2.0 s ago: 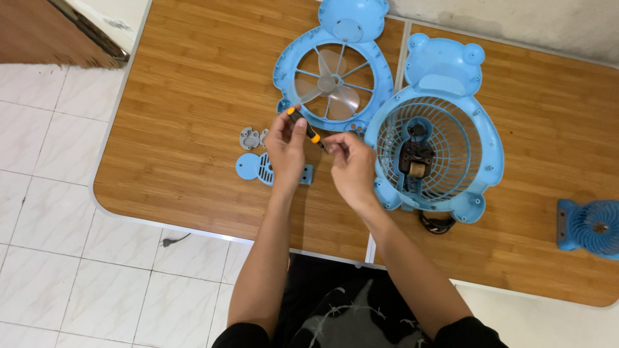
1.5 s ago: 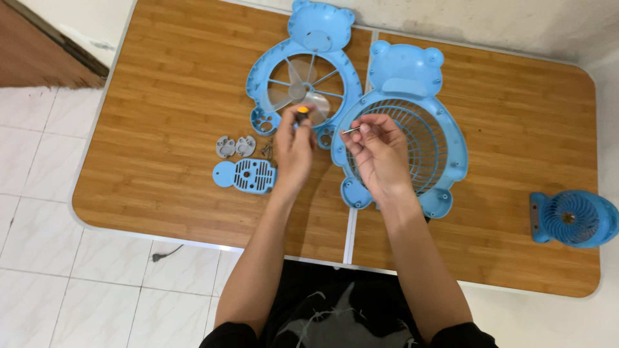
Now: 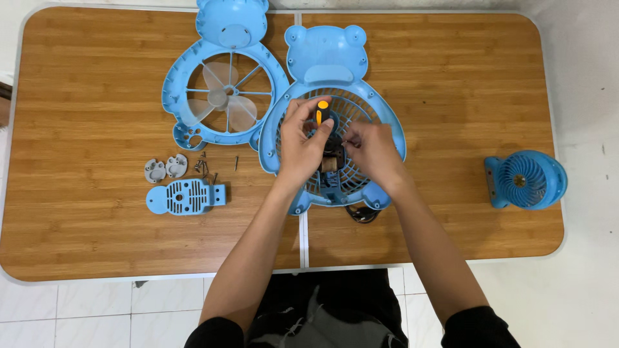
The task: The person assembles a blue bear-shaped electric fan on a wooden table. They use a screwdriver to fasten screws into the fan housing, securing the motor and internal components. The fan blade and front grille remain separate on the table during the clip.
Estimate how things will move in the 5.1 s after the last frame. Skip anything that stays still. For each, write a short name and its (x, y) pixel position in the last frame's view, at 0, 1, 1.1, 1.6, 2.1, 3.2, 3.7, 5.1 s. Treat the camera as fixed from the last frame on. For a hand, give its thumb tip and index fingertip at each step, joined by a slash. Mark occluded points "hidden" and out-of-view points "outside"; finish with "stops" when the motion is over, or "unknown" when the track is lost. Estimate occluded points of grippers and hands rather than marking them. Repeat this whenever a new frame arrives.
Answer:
black and orange screwdriver: (322, 116) (330, 123) (333, 125) (340, 131) (342, 131) (358, 133) stops
left hand: (330, 121)/(329, 99) (336, 128)/(333, 104) (339, 128)/(337, 105) (343, 137)/(346, 116) (342, 138)/(350, 115) (355, 144)/(347, 128) (350, 139)/(351, 123) (359, 148)/(352, 127)
right hand: (345, 144)/(347, 139) (345, 146)/(344, 140) (345, 147)/(343, 143) (347, 143)/(345, 140) (359, 129)/(350, 119) (343, 129)/(369, 134) (358, 130)/(343, 125) (351, 138)/(363, 125)

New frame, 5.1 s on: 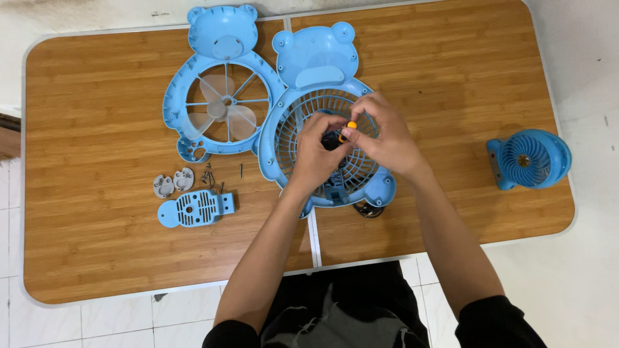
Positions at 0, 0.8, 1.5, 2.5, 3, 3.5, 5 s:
right hand: (344, 134)/(355, 120) (339, 134)/(349, 121) (342, 129)/(358, 122) (342, 130)/(358, 119) (351, 126)/(342, 119) (347, 132)/(360, 123) (340, 140)/(347, 126)

